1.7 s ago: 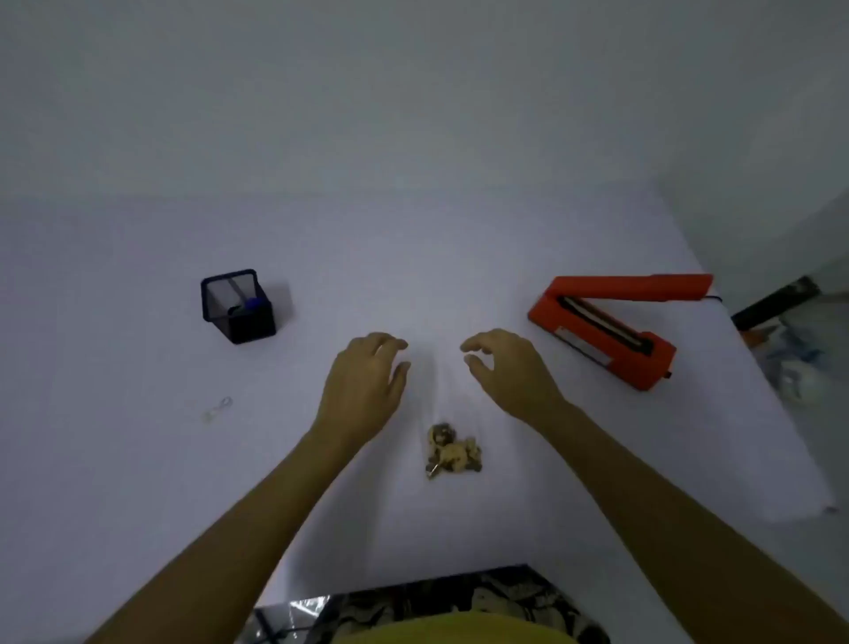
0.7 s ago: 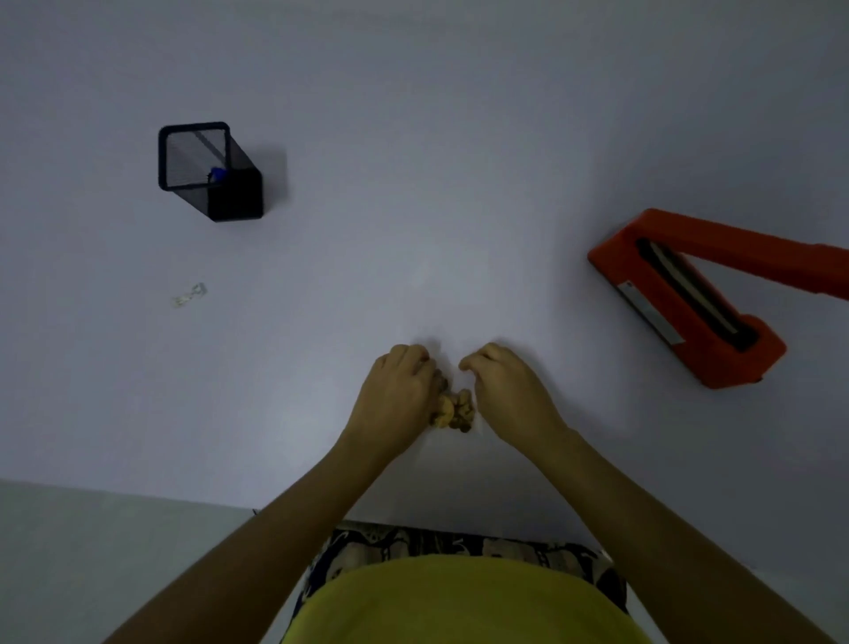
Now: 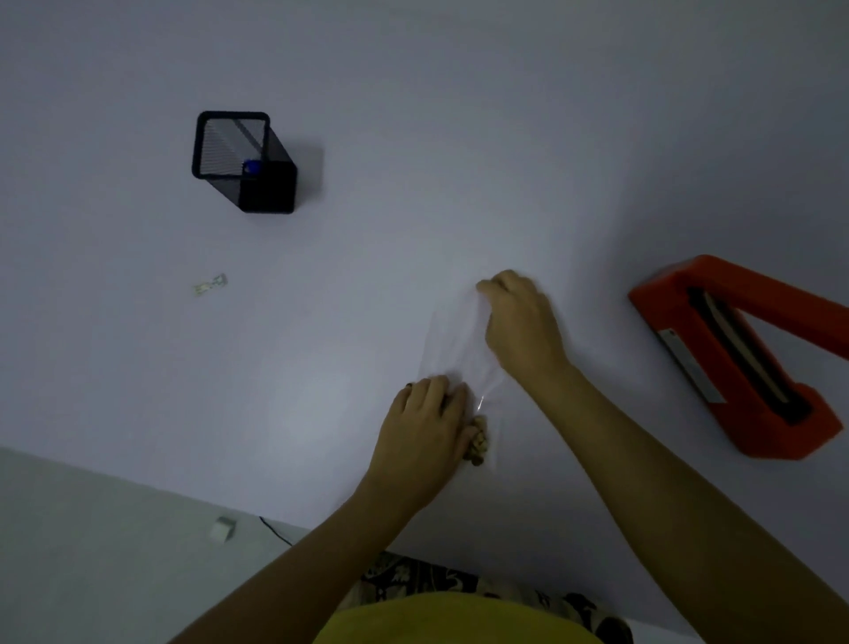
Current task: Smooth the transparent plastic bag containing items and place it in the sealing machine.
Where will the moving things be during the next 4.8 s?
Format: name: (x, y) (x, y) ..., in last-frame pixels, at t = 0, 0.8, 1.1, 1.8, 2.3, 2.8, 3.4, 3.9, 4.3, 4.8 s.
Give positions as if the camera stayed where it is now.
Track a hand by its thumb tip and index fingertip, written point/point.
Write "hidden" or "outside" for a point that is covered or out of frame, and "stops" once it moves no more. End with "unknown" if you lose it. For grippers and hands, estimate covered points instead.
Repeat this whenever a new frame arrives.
right hand: (511, 310)/(488, 286) (485, 296)/(451, 262) (489, 326)/(441, 296) (503, 301)/(442, 284) (466, 331)/(441, 298) (466, 382)/(438, 351) (473, 374)/(453, 336) (501, 412)/(479, 371) (523, 395)/(501, 354) (485, 401)/(469, 359)

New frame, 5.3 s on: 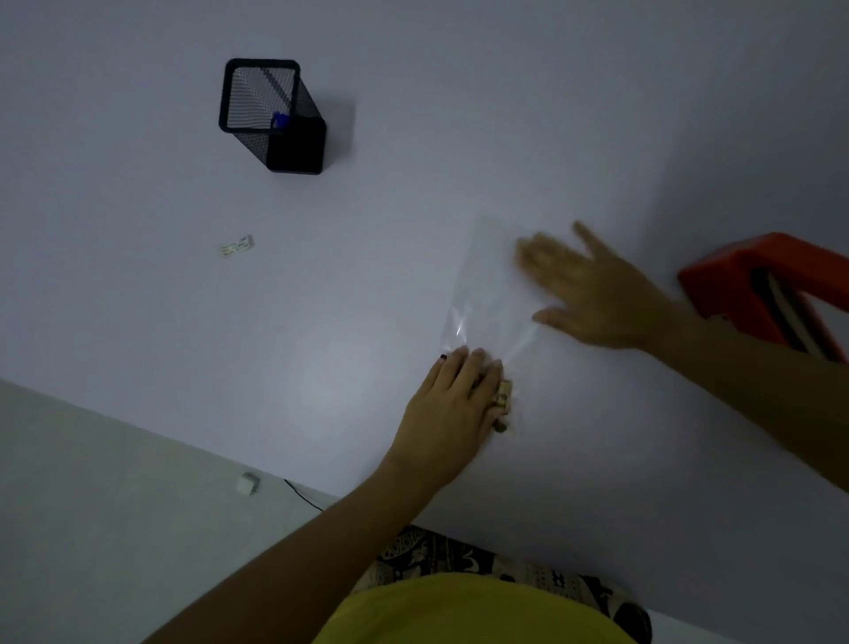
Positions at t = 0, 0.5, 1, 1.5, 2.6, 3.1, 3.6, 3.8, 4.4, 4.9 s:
transparent plastic bag with brown items: (495, 328) (495, 329) (493, 334) (495, 345) (576, 393) (698, 432) (707, 411) stops
orange sealing machine: (779, 299) (779, 299) (779, 299) (779, 299) (779, 299) (779, 299) (779, 299) (779, 299) (779, 299) outside
left hand: (495, 402)/(491, 362) (495, 405)/(491, 363) (498, 405)/(492, 366) (464, 340)/(442, 299) (556, 334)/(561, 353) (697, 357)/(702, 379) (741, 339)/(712, 358) (734, 344)/(708, 361) (727, 346)/(698, 361) (726, 347)/(696, 362)
right hand: (536, 304)/(526, 244) (503, 253)/(487, 205) (505, 353)/(551, 295) (514, 356)/(562, 303) (621, 415)/(622, 401) (770, 462)/(743, 456) (778, 439)/(755, 432) (780, 437)/(757, 431) outside outside

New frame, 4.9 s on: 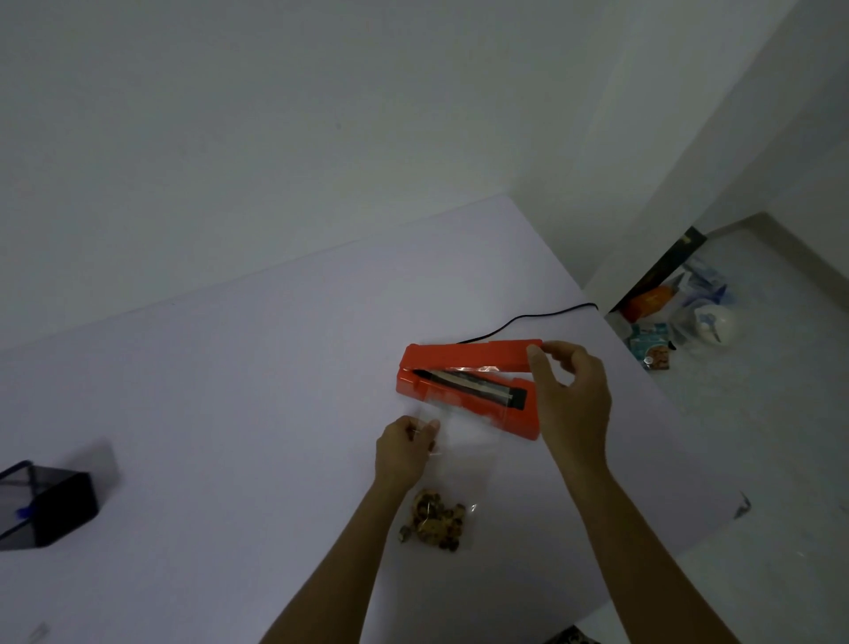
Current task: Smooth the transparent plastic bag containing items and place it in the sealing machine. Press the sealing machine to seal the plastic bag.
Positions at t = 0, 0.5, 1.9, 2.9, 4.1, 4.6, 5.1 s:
transparent plastic bag with brown items: (455, 459) (455, 462) (449, 466) (449, 466) (451, 464) (452, 457) (438, 443)
left hand: (433, 419)/(432, 437) (433, 420)/(432, 438) (411, 484)/(407, 472) (409, 482)/(405, 471) (414, 358)/(422, 334) (418, 388)/(419, 347) (417, 390)/(418, 347)
right hand: (536, 348)/(543, 346) (552, 377)/(554, 376) (545, 396)/(566, 413) (545, 396)/(566, 416) (489, 441)/(485, 437) (488, 424)/(482, 427) (472, 411)/(459, 413)

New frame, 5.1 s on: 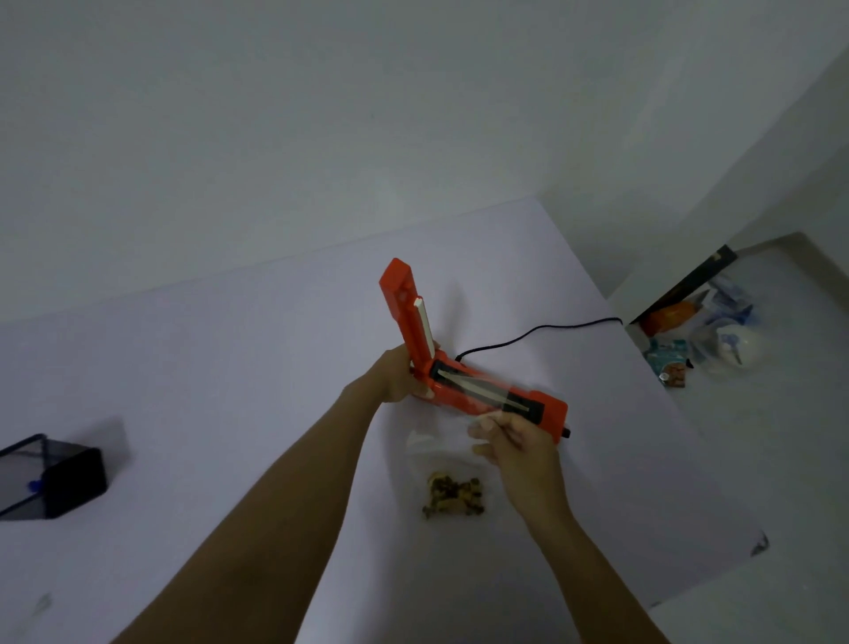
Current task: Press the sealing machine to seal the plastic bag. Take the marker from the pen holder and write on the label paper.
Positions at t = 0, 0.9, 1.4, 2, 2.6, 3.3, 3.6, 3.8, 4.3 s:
transparent plastic bag with brown items: (452, 454) (395, 471) (291, 508) stops
orange sealing machine: (484, 389) (478, 366) stops
blue marker: (36, 486) (36, 486) (36, 486) (36, 486) (29, 486) (21, 486) outside outside outside
left hand: (432, 395)/(436, 350) (365, 492)/(370, 494) (258, 533)/(241, 495) (219, 547)/(194, 505) (12, 559)/outside (33, 551)/outside outside outside outside
right hand: (488, 423)/(475, 424) (426, 433)/(419, 437) (325, 482)/(333, 447) (292, 525)/(295, 483) outside (49, 498)/(19, 480) outside outside outside

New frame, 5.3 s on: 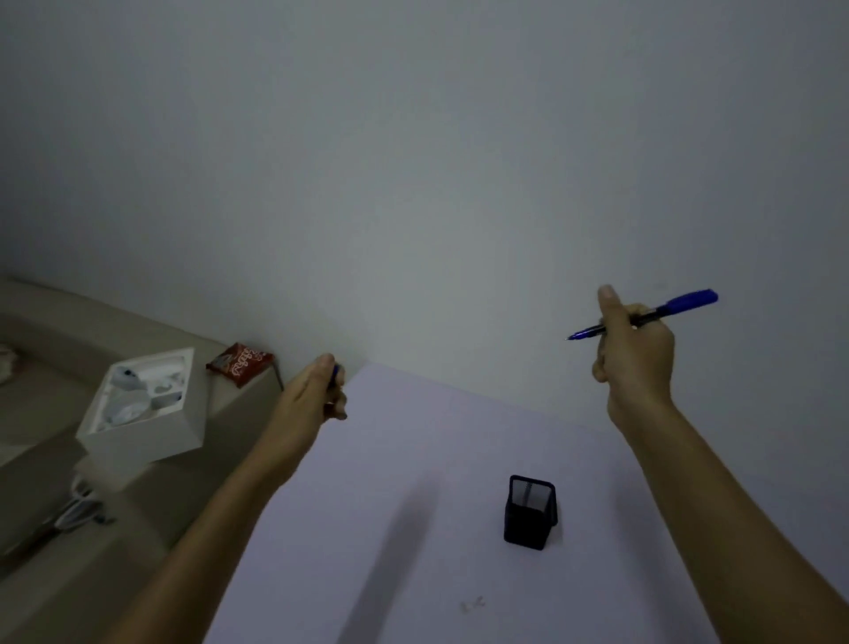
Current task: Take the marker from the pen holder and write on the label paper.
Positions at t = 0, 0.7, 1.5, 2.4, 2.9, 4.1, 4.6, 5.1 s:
blue marker: (645, 316) (508, 442) (547, 490) (508, 607) (500, 637) (519, 581) (534, 582) (536, 587)
small blue marker cap: (336, 373) (407, 511) (411, 533) stops
left hand: (324, 354)/(340, 387) (412, 515)/(408, 526) (419, 529)/(404, 528) (477, 600)/(479, 591) (482, 600)/(479, 592) (494, 609)/(498, 554) (522, 611)/(515, 568) (509, 590)/(512, 576)
right hand: (613, 285)/(612, 321) (484, 431)/(479, 431) (534, 486)/(529, 482) (494, 613)/(493, 591) outside/(489, 621) (498, 585)/(510, 582) (527, 585)/(527, 581) (527, 588)/(530, 581)

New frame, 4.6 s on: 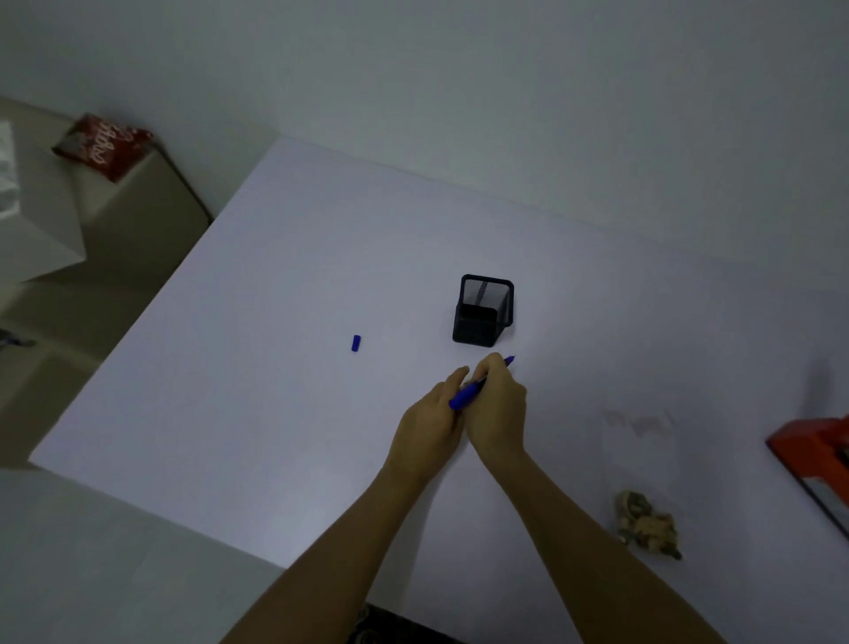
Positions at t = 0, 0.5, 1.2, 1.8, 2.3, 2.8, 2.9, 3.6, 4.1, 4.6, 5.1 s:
blue marker: (482, 382) (483, 387) (468, 394) (467, 401) (485, 385) (487, 373) stops
left hand: (467, 407)/(462, 370) (454, 390)/(458, 377) (444, 397)/(450, 399) (449, 429)/(449, 409) (444, 419)/(446, 401) (440, 421)/(445, 400) stops
right hand: (474, 386)/(473, 382) (473, 389)/(477, 384) (470, 399)/(463, 399) (460, 399)/(462, 404) (444, 360)/(456, 382) (455, 369)/(467, 383) stops

